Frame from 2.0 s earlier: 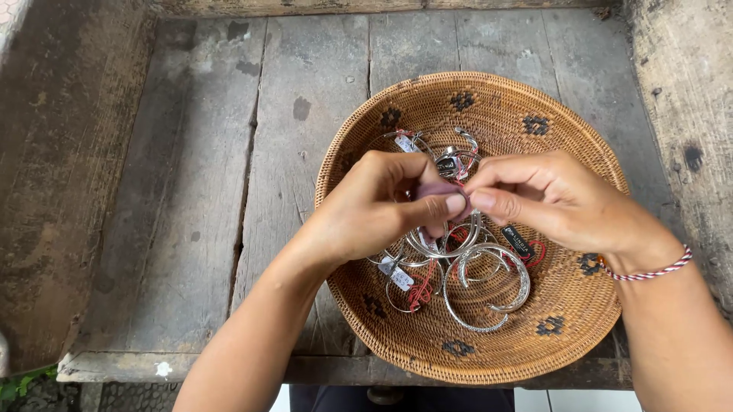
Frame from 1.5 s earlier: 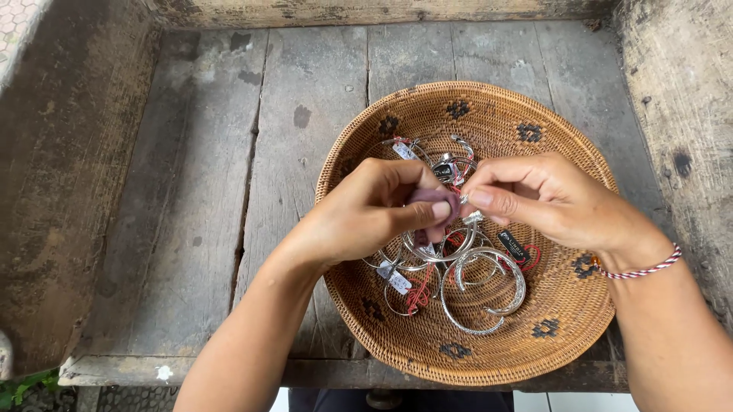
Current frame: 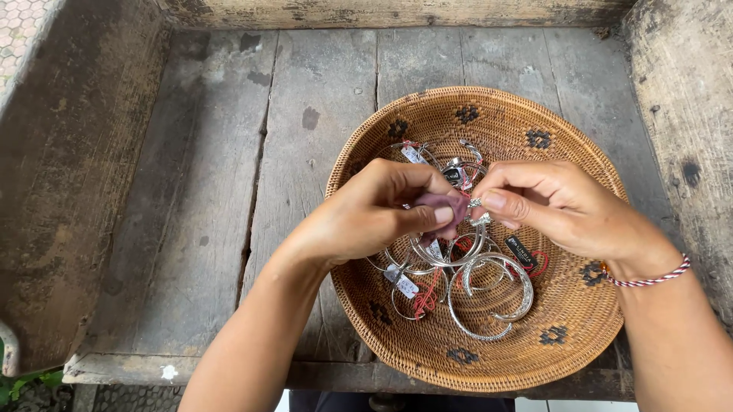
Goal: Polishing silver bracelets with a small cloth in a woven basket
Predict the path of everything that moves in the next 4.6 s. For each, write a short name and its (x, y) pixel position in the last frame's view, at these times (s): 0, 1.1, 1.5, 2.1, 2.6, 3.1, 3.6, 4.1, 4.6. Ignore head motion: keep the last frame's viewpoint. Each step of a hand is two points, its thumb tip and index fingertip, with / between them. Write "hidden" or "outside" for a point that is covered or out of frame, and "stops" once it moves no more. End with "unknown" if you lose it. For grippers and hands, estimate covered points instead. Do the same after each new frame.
small purple polishing cloth: (442, 209) (449, 213) (443, 207) (442, 189) (440, 167) (441, 178) (439, 184) (445, 171) (445, 173)
twisted silver cuff bracelet: (478, 211) (478, 223) (477, 213) (481, 198) (482, 178) (480, 209) (475, 222) (478, 213) (487, 207)
left hand: (454, 214)/(459, 224) (463, 220)/(434, 228) (452, 219)/(461, 223) (455, 200)/(463, 202) (449, 174)/(472, 157) (465, 182)/(437, 195) (464, 190)/(437, 202) (463, 181)/(445, 189) (454, 183)/(460, 179)
right hand: (488, 205)/(473, 222) (480, 216)/(474, 236) (485, 203)/(485, 229) (493, 187)/(481, 208) (503, 161)/(488, 182) (483, 199)/(460, 191) (478, 206)/(460, 210) (479, 198)/(462, 190) (482, 192)/(473, 187)

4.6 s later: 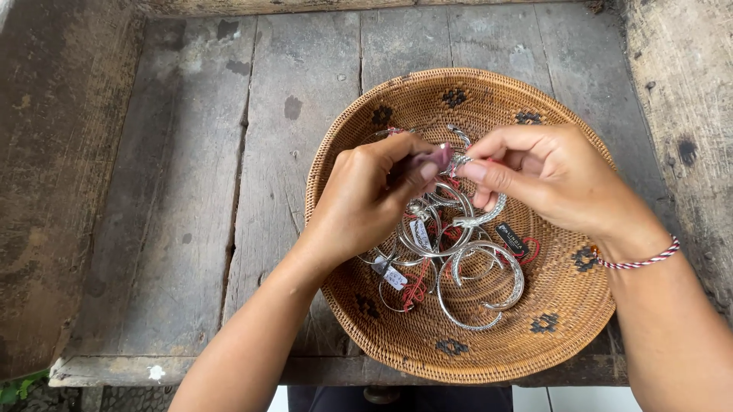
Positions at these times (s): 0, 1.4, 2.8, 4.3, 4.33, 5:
small purple polishing cloth: (428, 159) (435, 173) (426, 163) (418, 161) (421, 162) (424, 166)
twisted silver cuff bracelet: (474, 192) (462, 215) (468, 209) (472, 206) (471, 207) (463, 219)
left hand: (437, 169)/(445, 165) (448, 185)/(416, 185) (446, 173)/(400, 187) (437, 176)/(408, 190) (441, 177)/(404, 190) (446, 172)/(419, 144)
right hand: (468, 177)/(460, 172) (456, 200)/(453, 191) (458, 192)/(453, 183) (460, 191)/(456, 188) (459, 194)/(455, 191) (456, 207)/(453, 198)

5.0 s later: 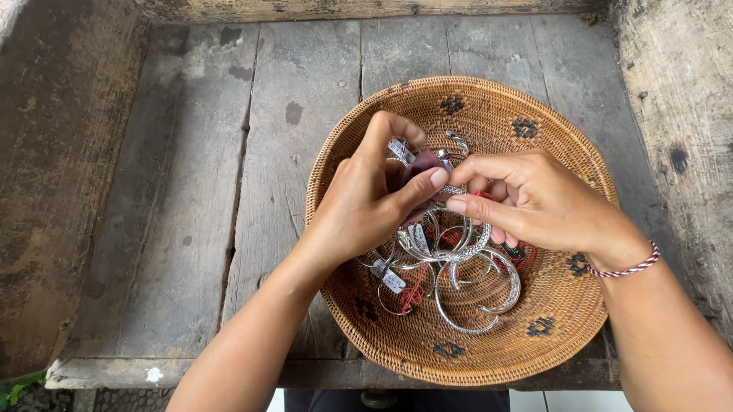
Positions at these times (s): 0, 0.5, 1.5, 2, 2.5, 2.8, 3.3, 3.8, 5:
small purple polishing cloth: (423, 172) (423, 174) (433, 170) (427, 179) (441, 185) (428, 182) (444, 174) (423, 163) (427, 161)
twisted silver cuff bracelet: (460, 224) (466, 211) (465, 212) (467, 217) (468, 225) (471, 219) (472, 220) (472, 196) (480, 183)
left hand: (444, 177)/(418, 150) (438, 181)/(429, 179) (440, 177)/(431, 173) (442, 184)/(429, 182) (444, 188)/(437, 186) (445, 185)/(410, 194) (435, 182)/(432, 184) (428, 169)/(414, 174) (436, 175)/(420, 179)
right hand: (454, 212)/(450, 203) (454, 198)/(448, 195) (457, 193)/(458, 195) (455, 200)/(454, 200) (453, 206)/(452, 210) (456, 195)/(455, 200) (459, 202)/(451, 194) (467, 180)/(465, 181) (477, 160)/(475, 168)

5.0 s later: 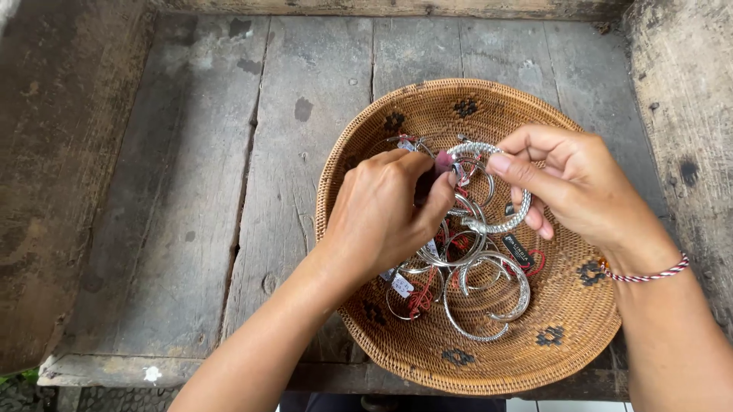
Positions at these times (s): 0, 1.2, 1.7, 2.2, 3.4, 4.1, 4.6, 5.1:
small purple polishing cloth: (441, 164) (446, 175) (455, 174) (452, 194) (448, 171) (434, 149) (455, 143) (458, 174)
twisted silver cuff bracelet: (493, 188) (491, 209) (500, 215) (502, 227) (534, 185) (517, 186) stops
smooth double-band silver bangle: (449, 230) (449, 230) (449, 230) (449, 230) (449, 230) (469, 181) (480, 162) (469, 179)
left hand: (451, 178)/(432, 181) (453, 181)/(439, 184) (457, 186)/(438, 191) (467, 199)/(429, 201) (452, 176)/(429, 184) (427, 161)/(439, 148) (447, 148)/(461, 129) (457, 161)/(441, 171)
right hand: (492, 164)/(488, 172) (479, 186)/(479, 199) (483, 185)/(477, 201) (480, 195)/(471, 211) (512, 160)/(510, 180) (511, 171)/(468, 186) (468, 198)/(468, 196) (460, 225)/(466, 229)

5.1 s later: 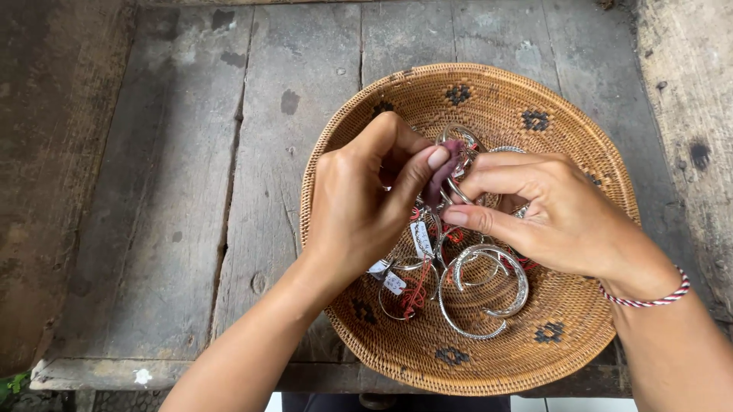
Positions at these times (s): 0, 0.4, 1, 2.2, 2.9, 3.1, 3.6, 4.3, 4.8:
small purple polishing cloth: (443, 167) (445, 151) (449, 135) (422, 130) (445, 132) (453, 138) (420, 139) (422, 145) (423, 148)
left hand: (442, 153)/(426, 164) (457, 169)/(433, 170) (446, 153)/(432, 172) (425, 139)/(404, 152) (436, 157)/(433, 153) (439, 163)/(434, 163) (426, 161)/(413, 152) (424, 160)/(415, 159) (418, 168)/(413, 158)
right hand: (448, 221)/(456, 225) (451, 211)/(455, 217) (448, 215)/(462, 218) (455, 223)/(452, 242) (479, 181)/(467, 200) (479, 179)/(474, 211) (480, 211)/(460, 231) (482, 207)/(476, 201) (478, 227)/(454, 181)

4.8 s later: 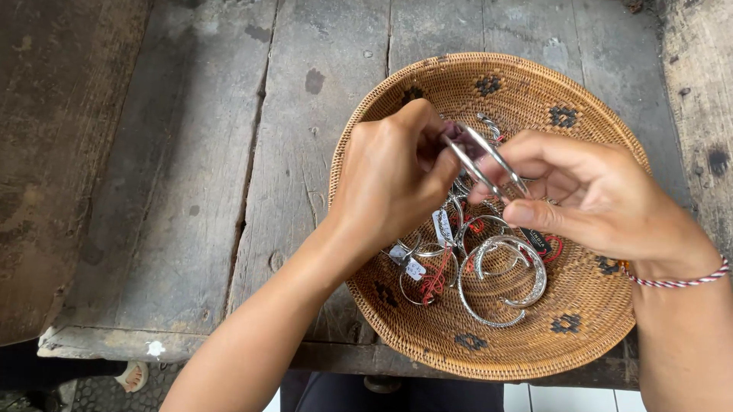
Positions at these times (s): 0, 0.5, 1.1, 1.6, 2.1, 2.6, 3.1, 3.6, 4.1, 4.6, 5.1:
small purple polishing cloth: (455, 136) (459, 134) (470, 158) (452, 123) (488, 140) (448, 114) (454, 117) (505, 151) (507, 150) (450, 116) (503, 132)
smooth double-band silver bangle: (482, 167) (481, 181) (489, 151) (491, 144) (494, 175) (490, 150) (489, 148) (491, 175) (499, 181) (485, 150) (504, 172)
left hand: (448, 156)/(443, 146) (454, 147)/(445, 142) (458, 164)/(465, 164) (452, 137)/(455, 119) (474, 150)/(481, 137) (452, 125)/(446, 112) (451, 129)/(453, 119) (498, 159)/(490, 150) (504, 164)/(498, 146) (459, 134)/(445, 134) (482, 151)/(495, 121)
right hand: (506, 218)/(483, 171) (494, 212)/(474, 195) (517, 211)/(504, 195) (516, 192)/(517, 184) (504, 191)/(499, 204) (506, 181)/(516, 216) (523, 166)/(493, 168) (505, 177)/(502, 211) (510, 174)/(518, 213) (511, 191)/(490, 202) (507, 181)/(511, 212)

